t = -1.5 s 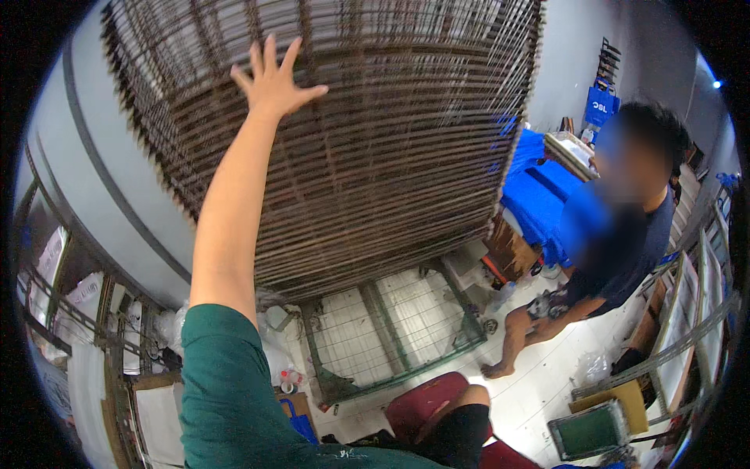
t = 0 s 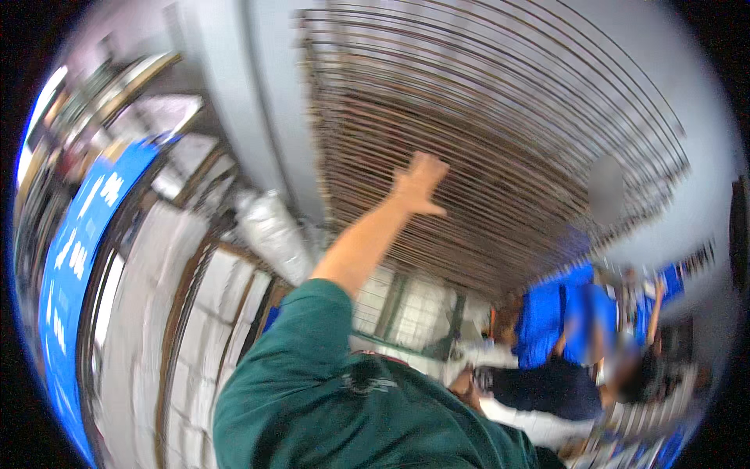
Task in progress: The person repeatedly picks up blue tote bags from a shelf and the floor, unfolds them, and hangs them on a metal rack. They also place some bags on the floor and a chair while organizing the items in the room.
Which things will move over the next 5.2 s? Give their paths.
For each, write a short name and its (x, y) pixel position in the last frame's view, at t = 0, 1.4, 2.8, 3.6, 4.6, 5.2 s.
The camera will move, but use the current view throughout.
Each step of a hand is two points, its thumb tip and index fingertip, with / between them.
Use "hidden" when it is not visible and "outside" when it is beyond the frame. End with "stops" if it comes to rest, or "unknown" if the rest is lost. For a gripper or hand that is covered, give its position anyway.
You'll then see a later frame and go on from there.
blue DSL tote bag: hidden (507, 337) (396, 262) (299, 152) (164, 107) (163, 125)
left hand: (434, 212)/(438, 163) (372, 329)/(362, 302) (296, 356)/(294, 359) (165, 83)/(158, 81) (106, 64)/(98, 51) (116, 62)/(101, 58)
right hand: (449, 379)/(463, 366) (520, 355)/(496, 354) (394, 259)/(399, 255) (360, 165)/(354, 161) (182, 105)/(185, 83) (183, 142)/(197, 114)

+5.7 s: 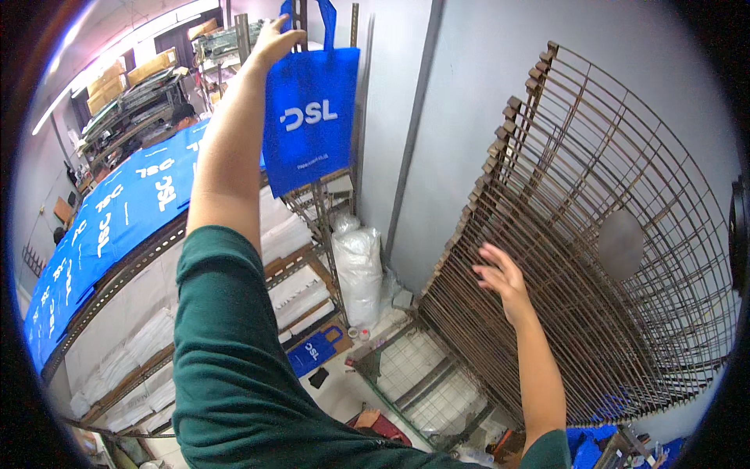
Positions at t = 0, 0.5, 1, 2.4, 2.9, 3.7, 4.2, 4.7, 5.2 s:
blue DSL tote bag: hidden hidden (552, 464) (568, 332) (525, 228) (586, 85) (554, 185) stops
left hand: (302, 35)/(285, 14) (349, 229)/(348, 200) (424, 420)/(442, 406) (589, 282)/(599, 269) (462, 78)/(453, 53) (537, 76)/(523, 64) (466, 91)/(458, 100) (488, 148)/(483, 157) (488, 155)/(472, 155)
right hand: (488, 273)/(489, 250) outside outside (593, 379)/(579, 353) (558, 336)/(586, 292) (612, 122)/(626, 108) (667, 224)/(685, 217) (670, 375)/(671, 402) (676, 366)/(670, 396)

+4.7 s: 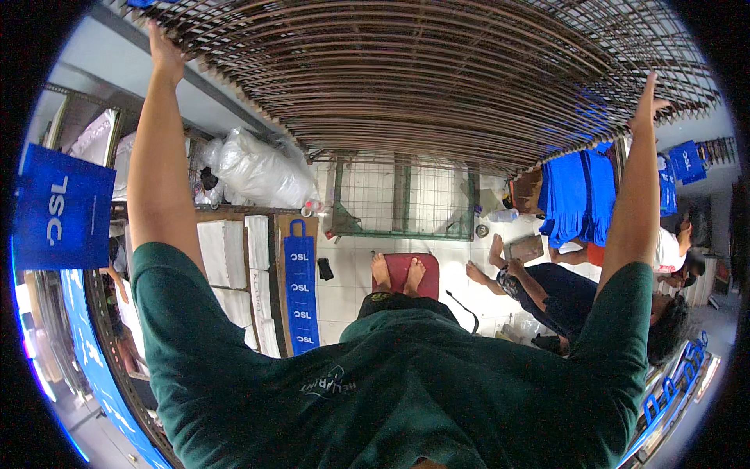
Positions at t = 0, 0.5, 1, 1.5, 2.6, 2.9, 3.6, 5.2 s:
left hand: (154, 20)/(180, 18) (171, 16)/(176, 26) (175, 17)/(181, 27) (176, 18)/(185, 25) (276, 175)/(263, 165) (333, 311)/(326, 306) (346, 275)/(335, 266) (323, 256)/(320, 248)
right hand: (649, 74)/(669, 110) (651, 62)/(663, 101) (648, 57)/(661, 95) (649, 57)/(661, 91) (571, 172)/(584, 169) (470, 315)/(473, 313) (486, 275)/(489, 272) (482, 292)/(488, 287)

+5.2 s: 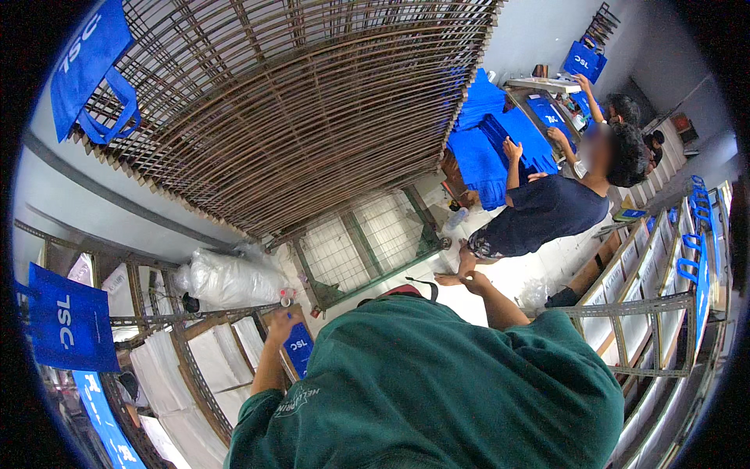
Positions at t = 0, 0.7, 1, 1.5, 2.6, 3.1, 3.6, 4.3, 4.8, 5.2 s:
blue DSL tote bag: hidden (524, 142) (524, 142) (460, 182) (309, 91) (179, 47) outside outside outside outside
left hand: (297, 317)/(293, 313) (351, 278)/(342, 266) (379, 239)/(371, 226) (428, 187)/(419, 202) outside unknown
right hand: (456, 283)/(460, 276) (450, 295)/(457, 290) (464, 286)/(470, 283) (466, 307)/(471, 304) (446, 88)/(381, 95) (318, 22)/outside outside unknown

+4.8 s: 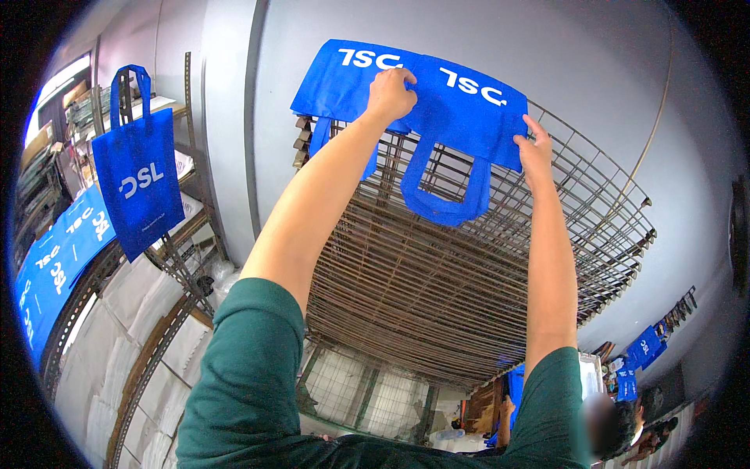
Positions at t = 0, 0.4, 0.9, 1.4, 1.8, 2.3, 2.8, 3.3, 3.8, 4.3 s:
left hand: (413, 92)/(410, 83) (405, 92)/(402, 87) (405, 96)/(401, 91) (399, 92)/(383, 81) (403, 150)/(383, 134) (313, 398)/(305, 392) (282, 384)/(277, 379) (354, 414)/(355, 406) (266, 418)/(260, 411) (290, 312)/(286, 305)
right hand: (518, 137)/(526, 115) (508, 136)/(516, 121) (509, 147)/(516, 132) (520, 151)/(529, 143) (507, 186)/(526, 178) (434, 407)/(435, 405) (461, 460)/(465, 462) outside (427, 465)/(433, 464) (388, 433)/(393, 427)

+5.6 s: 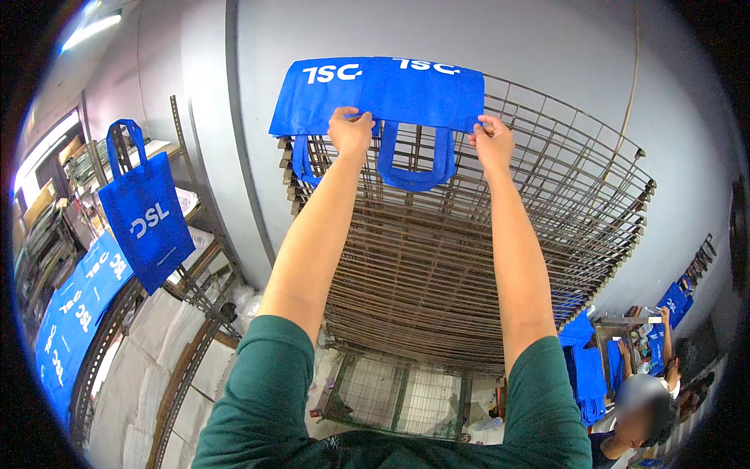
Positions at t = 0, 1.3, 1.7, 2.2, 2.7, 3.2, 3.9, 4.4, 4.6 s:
blue DSL tote bag: (422, 90) (422, 115) (422, 115) (422, 115) (422, 115) (422, 115) (425, 100) (418, 100) (417, 101)
blue DSL tote bag: hidden (510, 387) (561, 316) (487, 289) (562, 181) (521, 98) (513, 111) stops
left hand: (369, 116)/(357, 111) (496, 351)/(491, 354) (564, 298)/(567, 299) (504, 178)/(491, 159) (525, 82)/(527, 43) (482, 51)/(473, 36) (416, 144)/(411, 118) (383, 131)/(366, 116) (372, 128)/(352, 115)
right hand: (477, 127)/(479, 120) (589, 417)/(594, 407) (602, 351)/(590, 339) (510, 354)/(542, 323) (606, 259)/(619, 218) (569, 150)/(573, 125) (562, 137)/(565, 119) stops

